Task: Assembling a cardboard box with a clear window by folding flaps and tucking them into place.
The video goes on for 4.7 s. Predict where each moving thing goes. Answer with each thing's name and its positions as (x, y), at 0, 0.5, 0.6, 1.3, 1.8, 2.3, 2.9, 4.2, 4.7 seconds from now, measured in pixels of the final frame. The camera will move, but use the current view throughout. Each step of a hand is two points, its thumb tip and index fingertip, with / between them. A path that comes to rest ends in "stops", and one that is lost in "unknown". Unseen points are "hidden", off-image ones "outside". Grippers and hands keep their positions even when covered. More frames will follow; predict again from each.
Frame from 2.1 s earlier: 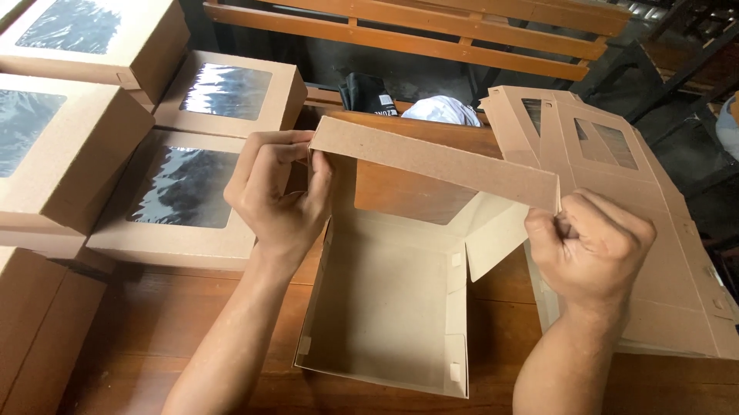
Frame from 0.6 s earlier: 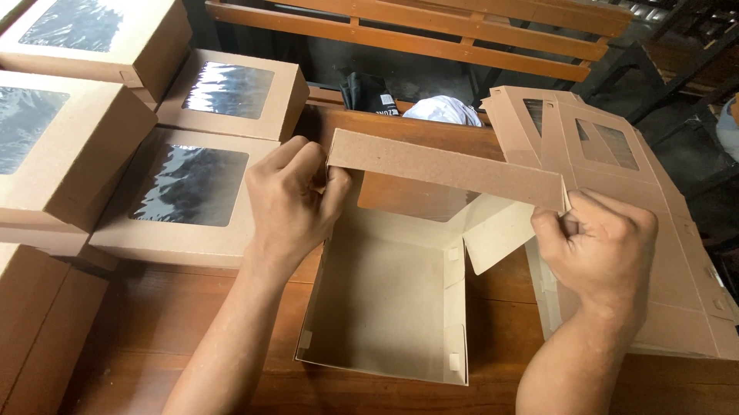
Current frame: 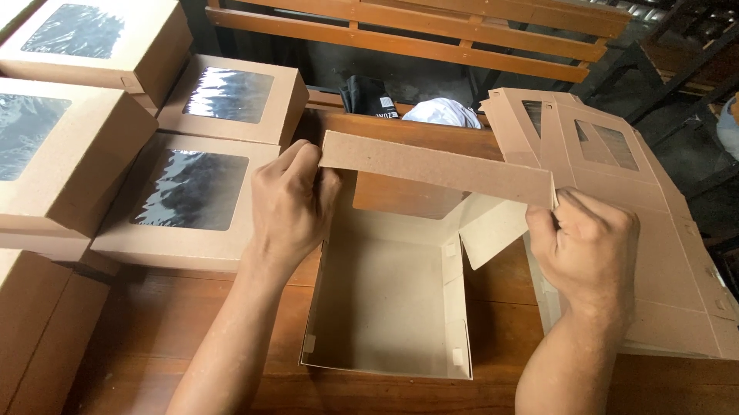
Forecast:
brown cardboard box with clear window: (404, 248) (402, 243) (401, 243) (406, 239) (403, 238) (393, 216) (394, 246) (395, 258) (389, 246)
left hand: (312, 166)/(299, 189) (316, 153)/(301, 178) (312, 162)/(296, 182) (308, 151)/(327, 131) (311, 146)/(327, 132) (343, 157)/(322, 91) (312, 209)/(339, 177) (320, 247)/(331, 215) (309, 214)/(344, 215)
right hand: (552, 200)/(570, 238) (548, 204)/(566, 242) (548, 207)/(568, 243) (543, 195)/(553, 236) (536, 193)/(543, 231) (496, 173)/(513, 181) (492, 228)/(486, 212) (458, 258)/(450, 235) (481, 235)/(446, 203)

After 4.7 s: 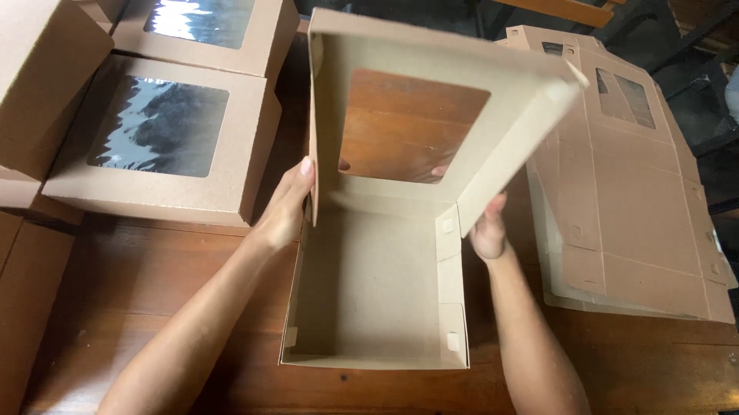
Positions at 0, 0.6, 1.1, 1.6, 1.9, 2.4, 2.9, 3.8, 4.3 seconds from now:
brown cardboard box with clear window: (393, 202) (383, 219) (385, 233) (385, 237) (383, 237) (381, 235) (392, 226) (398, 194) (404, 185)
left hand: (303, 162)/(343, 165) (306, 168)/(270, 123) (343, 215)/(360, 196) (370, 198)/(378, 194) (371, 203)/(371, 205) (362, 199)/(351, 200) (336, 189)/(342, 199) (293, 103)/(309, 99) (335, 150)/(335, 105)
right hand: (495, 192)/(457, 156) (517, 176)/(513, 149) (434, 222)/(436, 202) (436, 220)/(438, 210) (457, 201)/(475, 174) (447, 211)/(461, 185) (449, 194)/(452, 178) (458, 196)/(457, 191) (494, 184)/(487, 181)

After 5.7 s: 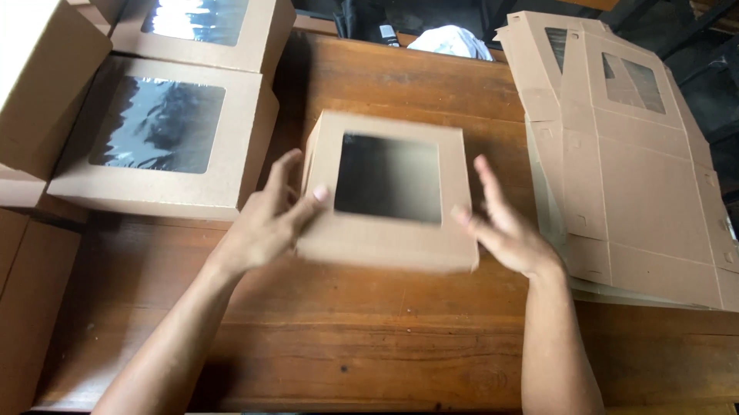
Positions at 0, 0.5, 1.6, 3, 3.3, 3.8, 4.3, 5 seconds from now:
brown cardboard box with clear window: (389, 190) (390, 143) (386, 149) (389, 156) (387, 152) (393, 138) (406, 182) (413, 164)
left hand: (326, 195)/(301, 156) (311, 170)/(310, 148) (315, 174)/(301, 179) (322, 194)/(310, 186) (321, 185)/(315, 176) (312, 190)/(300, 182) (303, 178)/(308, 196) (334, 199)/(307, 155)
right hand: (457, 212)/(479, 153) (473, 185)/(474, 157) (455, 201)/(469, 164) (451, 215)/(469, 180) (451, 207)/(454, 188) (444, 217)/(461, 155) (449, 220)/(475, 166) (459, 178)/(464, 153)

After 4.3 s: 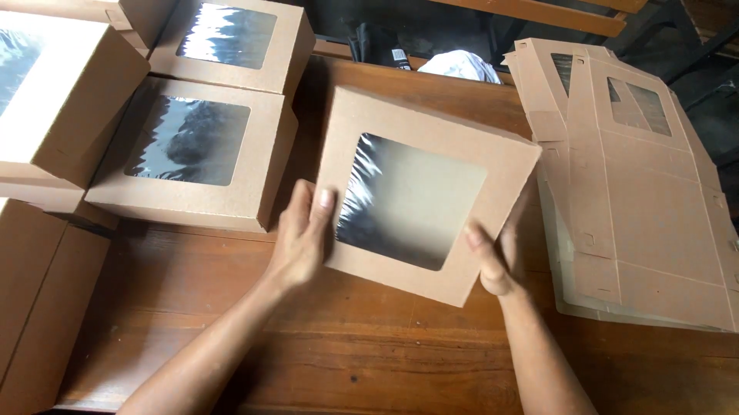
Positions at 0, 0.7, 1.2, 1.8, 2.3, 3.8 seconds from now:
brown cardboard box with clear window: (418, 196) (425, 178) (394, 244) (408, 227) (428, 220) (181, 353)
left hand: (322, 190)/(325, 207) (350, 210)/(324, 169) (330, 190)/(300, 165) (307, 181)/(324, 168) (293, 180)/(347, 166) outside
right hand: (459, 233)/(484, 182) (469, 193)/(474, 169) (494, 210)/(486, 186) (502, 188)/(467, 172) (509, 187)/(486, 174) (474, 212)/(467, 196)

